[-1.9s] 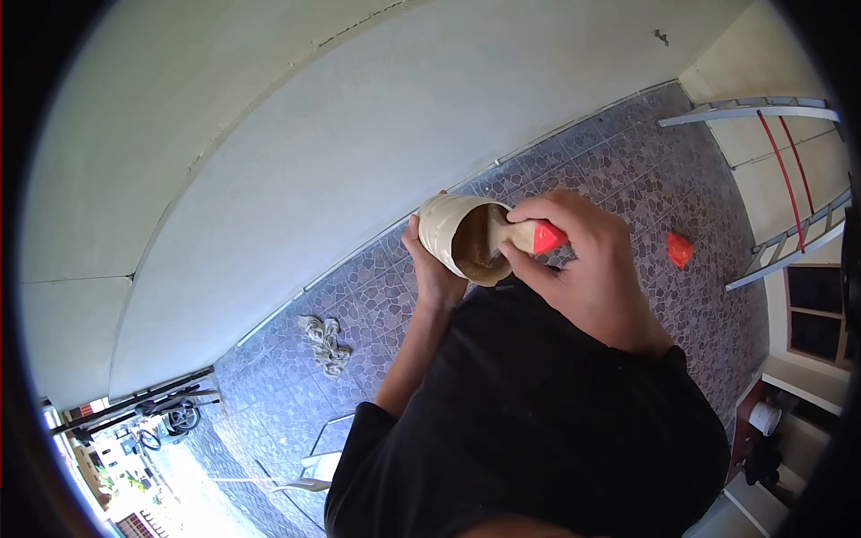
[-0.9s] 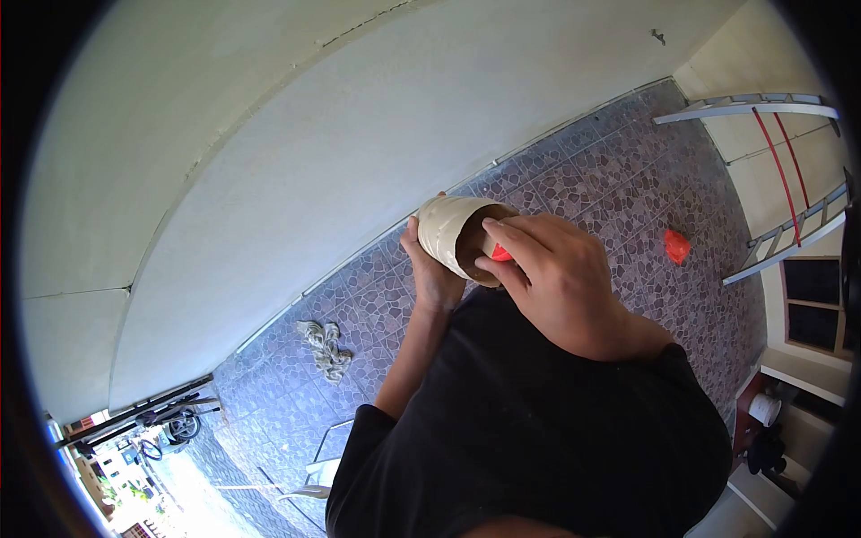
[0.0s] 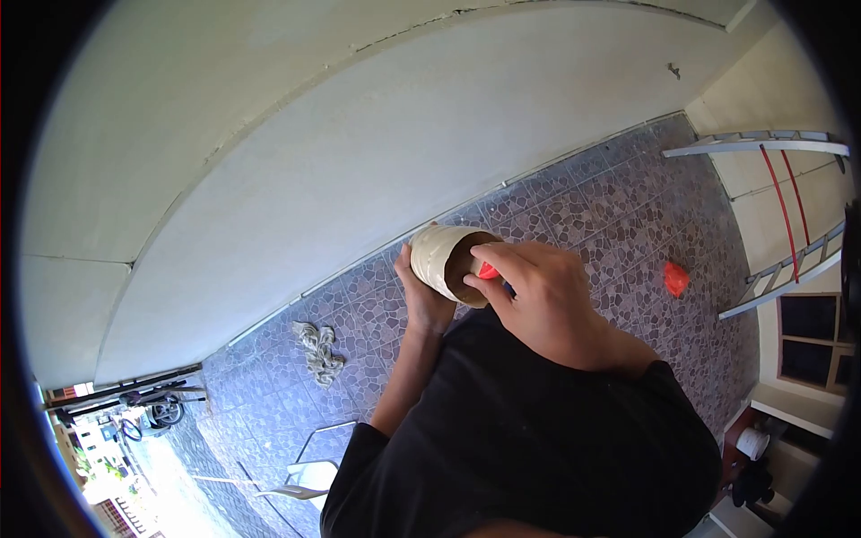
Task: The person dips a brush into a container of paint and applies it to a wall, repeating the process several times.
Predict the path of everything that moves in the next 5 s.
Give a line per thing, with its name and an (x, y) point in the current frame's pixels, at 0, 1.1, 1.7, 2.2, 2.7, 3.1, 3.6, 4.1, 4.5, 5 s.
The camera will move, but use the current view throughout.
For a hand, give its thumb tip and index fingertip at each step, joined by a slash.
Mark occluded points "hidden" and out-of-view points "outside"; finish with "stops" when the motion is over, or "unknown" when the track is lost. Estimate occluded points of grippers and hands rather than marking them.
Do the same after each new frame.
cream plastic paint container: (451, 264) (418, 299) (421, 294) (432, 280) (451, 260) (464, 253) (471, 260) (479, 258) stops
wooden paintbrush with red tip: (480, 268) (419, 322) (439, 308) (461, 288) (497, 262) (507, 255) (514, 263) (518, 260) (530, 257) (538, 250)
left hand: (399, 247)/(438, 225) (367, 291)/(401, 266) (375, 287)/(413, 267) (387, 270)/(430, 251) (411, 245)/(454, 231) (424, 241)/(465, 229) (430, 247)/(474, 232) (433, 247)/(475, 231) (430, 249)/(467, 230) (431, 247)/(466, 233)
right hand: (478, 276)/(485, 256) (420, 329)/(426, 316) (435, 320)/(442, 301) (458, 296)/(465, 275) (491, 271)/(499, 256) (505, 264)/(511, 245) (510, 271)/(511, 247) (504, 278)/(529, 253) (526, 259)/(539, 252) (533, 248)/(549, 240)

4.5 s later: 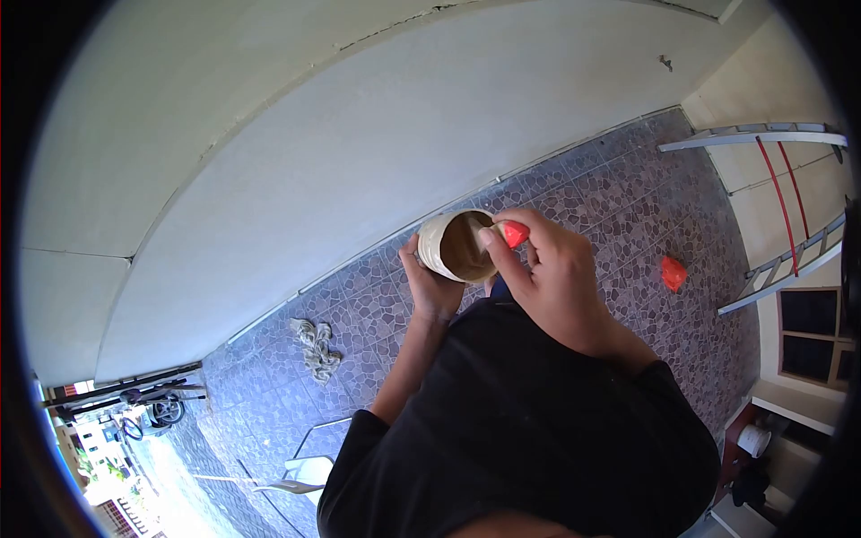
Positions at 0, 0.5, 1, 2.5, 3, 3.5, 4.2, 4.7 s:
cream plastic paint container: (457, 246) (458, 243) (458, 239) (391, 286) (411, 240) (437, 203) (441, 219) (446, 230)
wooden paintbrush with red tip: (492, 234) (503, 228) (500, 221) (379, 315) (433, 229) (464, 191) (489, 176) (491, 193)
left hand: (409, 237)/(446, 217) (410, 234)/(445, 220) (406, 231)/(435, 214) (349, 292)/(381, 269) (362, 247)/(395, 225) (388, 212)/(423, 194) (404, 212)/(436, 200) (409, 219)/(443, 206)
right hand: (488, 235)/(502, 229) (498, 226)/(515, 219) (481, 226)/(499, 221) (374, 322)/(374, 309) (426, 234)/(427, 220) (461, 199)/(456, 175) (501, 151)/(492, 165) (506, 169)/(502, 179)

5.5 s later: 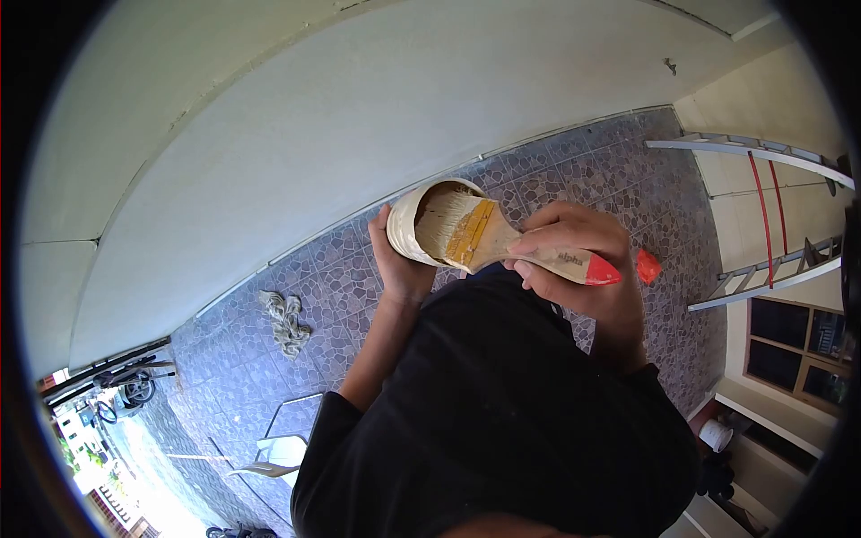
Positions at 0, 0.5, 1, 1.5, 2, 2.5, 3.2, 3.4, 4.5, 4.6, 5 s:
cream plastic paint container: (430, 222) (438, 216) (442, 211) (437, 206) (444, 200) (461, 152) (432, 113) (408, 112) (346, 124) stops
wooden paintbrush with red tip: (509, 243) (512, 231) (524, 204) (523, 187) (538, 173) (544, 125) (487, 40) (457, 19) outside outside outside
left hand: (380, 208)/(418, 191) (392, 204)/(437, 189) (400, 202)/(442, 185) (389, 203)/(424, 182) (403, 190)/(442, 172) (418, 147)/(455, 134) (388, 111)/(425, 100) (368, 113)/(402, 102) (315, 128)/(349, 108) (313, 130)/(346, 109) (318, 135)/(347, 115)
right hand: (518, 267)/(517, 250) (512, 246)/(519, 223) (532, 208)/(536, 183) (531, 178)/(524, 171) (543, 168)/(535, 163) (566, 122)/(550, 120) (506, 36)/(495, 31) (475, 17)/(466, 16) outside outside outside

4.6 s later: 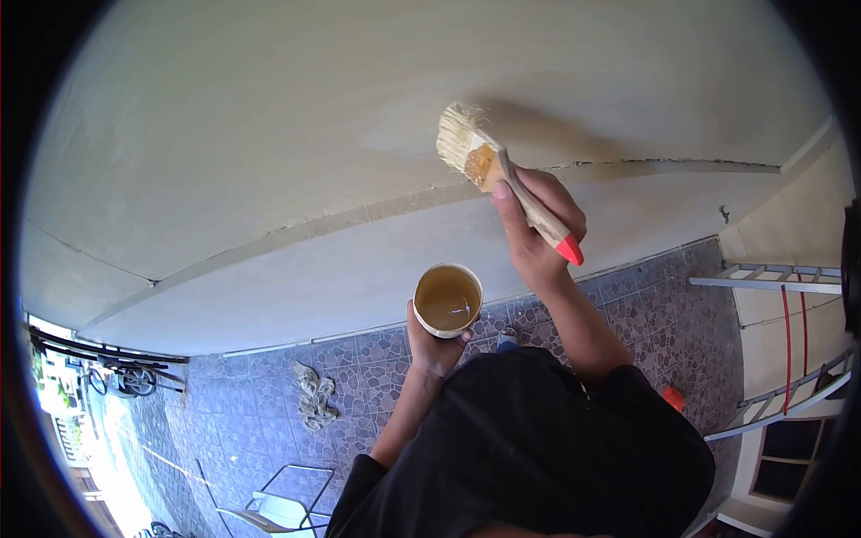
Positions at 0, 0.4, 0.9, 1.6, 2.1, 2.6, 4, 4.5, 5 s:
cream plastic paint container: (448, 300) (452, 303) (437, 313) (425, 320) (390, 338) (447, 309) (404, 328) (432, 318) (415, 332)
wooden paintbrush with red tip: (503, 178) (545, 161) (450, 166) (542, 153) (328, 211) (627, 160) (533, 171) (647, 133) (327, 182)
left hand: (418, 295)/(453, 284) (422, 300)/(453, 289) (409, 310)/(443, 296) (398, 316)/(430, 302) (368, 339)/(397, 320) (419, 304)/(453, 294) (384, 327)/(415, 309) (409, 314)/(443, 299) (392, 330)/(424, 312)
right hand: (504, 184)/(511, 163) (538, 170)/(551, 153) (450, 172)/(456, 153) (531, 150)/(547, 136) (329, 220)/(326, 201) (622, 161)/(630, 153) (532, 176)/(542, 160) (640, 127)/(652, 121) (325, 194)/(325, 167)

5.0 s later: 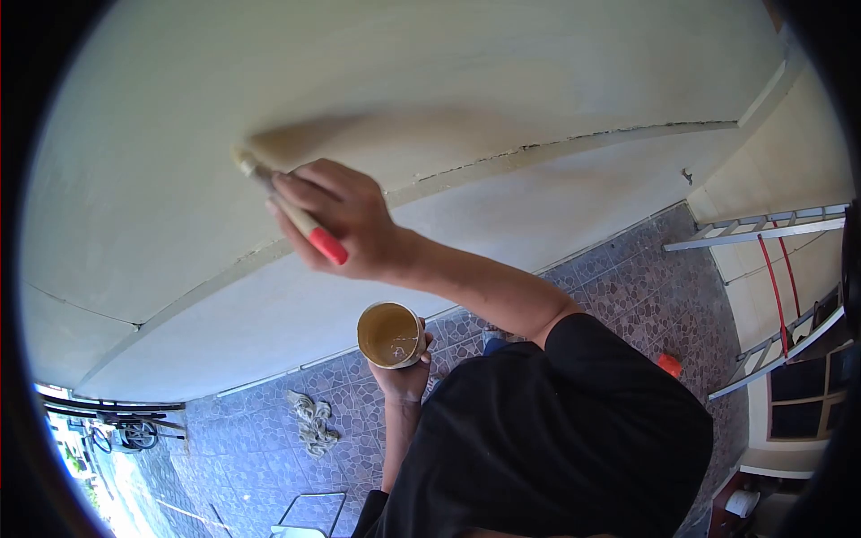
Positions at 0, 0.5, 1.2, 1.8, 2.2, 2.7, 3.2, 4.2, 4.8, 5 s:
cream plastic paint container: (391, 335) (409, 313) (389, 336) (417, 305) (397, 324) (402, 316) (375, 334) (383, 329) (418, 307) (436, 293)
wooden paintbrush with red tip: (280, 196) (638, 92) (266, 172) (667, 86) (363, 79) (561, 104) (489, 127) (621, 138) (550, 139) (622, 127)
left hand: (369, 337)/(398, 315) (384, 313)/(413, 296) (366, 337)/(396, 316) (393, 302)/(425, 289) (376, 320)/(407, 303) (379, 314)/(410, 297) (355, 331)/(383, 313) (361, 324)/(392, 308) (398, 295)/(433, 286) (422, 282)/(452, 273)
right hand: (280, 208)/(276, 182) (629, 84)/(632, 82) (263, 180)/(256, 152) (661, 80)/(667, 73) (349, 88)/(345, 61) (555, 103)/(563, 88) (478, 137)/(476, 113) (613, 133)/(614, 127) (543, 149)/(544, 141) (617, 127)/(620, 119)

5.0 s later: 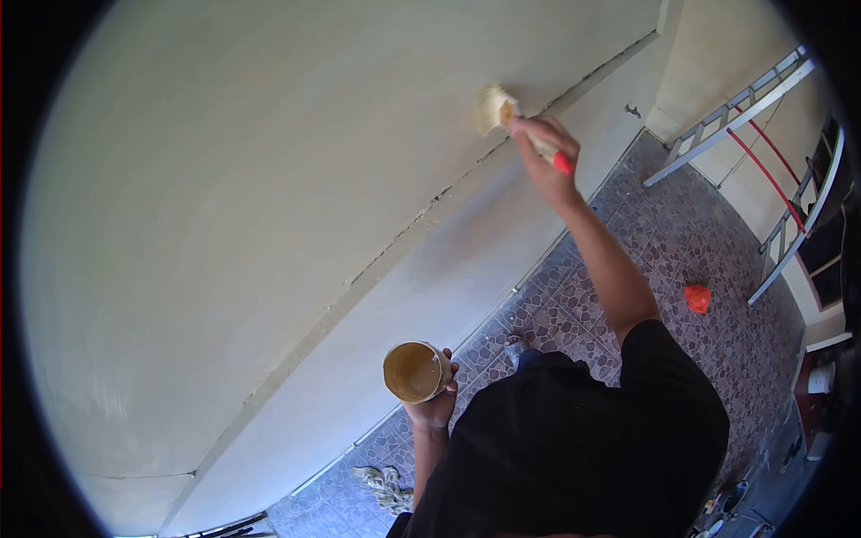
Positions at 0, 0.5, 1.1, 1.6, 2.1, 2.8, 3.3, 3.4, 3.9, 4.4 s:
cream plastic paint container: (416, 371) (431, 352) (445, 341) (447, 341) (451, 341) (452, 342) (448, 346) (452, 339) (462, 327) (464, 329)
wooden paintbrush with red tip: (523, 128) (507, 138) (585, 80) (464, 180) (592, 73) (515, 145) (564, 104) (549, 124) (556, 111) (569, 101)
left hand: (399, 367)/(423, 346) (418, 345)/(442, 326) (434, 334)/(457, 317) (436, 332)/(460, 316) (435, 333)/(461, 313) (440, 331)/(464, 315) (437, 335)/(459, 317) (442, 330)/(463, 313) (453, 316)/(475, 301) (452, 317)/(476, 301)
right hand: (518, 129)/(515, 121) (500, 143)/(495, 133) (576, 79)/(576, 72) (466, 186)/(456, 180) (581, 69)/(580, 65) (511, 149)/(510, 142) (559, 105)/(558, 99) (542, 124)/(541, 118) (546, 109)/(547, 104) (561, 100)/(561, 95)

